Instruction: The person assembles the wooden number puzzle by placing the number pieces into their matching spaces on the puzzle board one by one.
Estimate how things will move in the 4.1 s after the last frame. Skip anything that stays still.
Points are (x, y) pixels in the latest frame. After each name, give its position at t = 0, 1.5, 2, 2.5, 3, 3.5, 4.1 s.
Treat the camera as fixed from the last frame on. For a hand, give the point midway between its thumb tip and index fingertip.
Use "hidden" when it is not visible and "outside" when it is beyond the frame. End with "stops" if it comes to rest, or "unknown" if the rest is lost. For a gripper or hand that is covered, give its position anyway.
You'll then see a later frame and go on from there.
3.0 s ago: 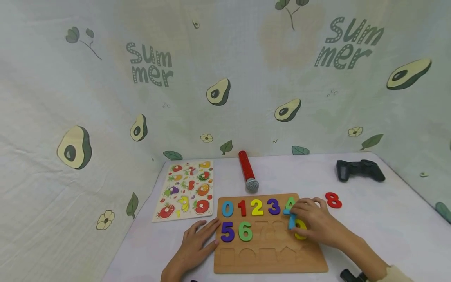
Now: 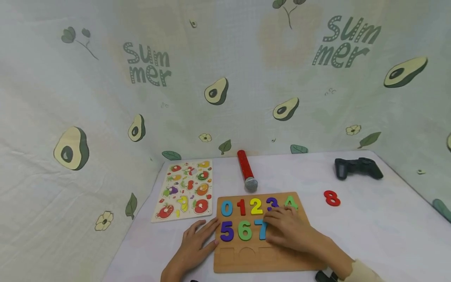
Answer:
red wooden number 8: (332, 198) hidden (331, 200) (333, 200) (332, 203) (325, 206) (319, 210)
right hand: (266, 233) (321, 208) (328, 205) (333, 204) (333, 209) (325, 211) (320, 216)

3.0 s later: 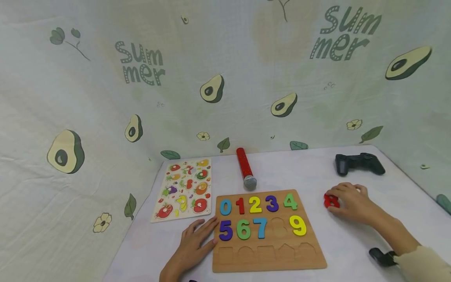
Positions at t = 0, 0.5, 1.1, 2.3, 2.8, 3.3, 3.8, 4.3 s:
red wooden number 8: (331, 201) (324, 204) (318, 208) (304, 218) (298, 223) (292, 225) (283, 227) (279, 228)
right hand: (333, 206) (325, 209) (319, 215) (304, 224) (298, 228) (291, 230) (281, 230) (277, 233)

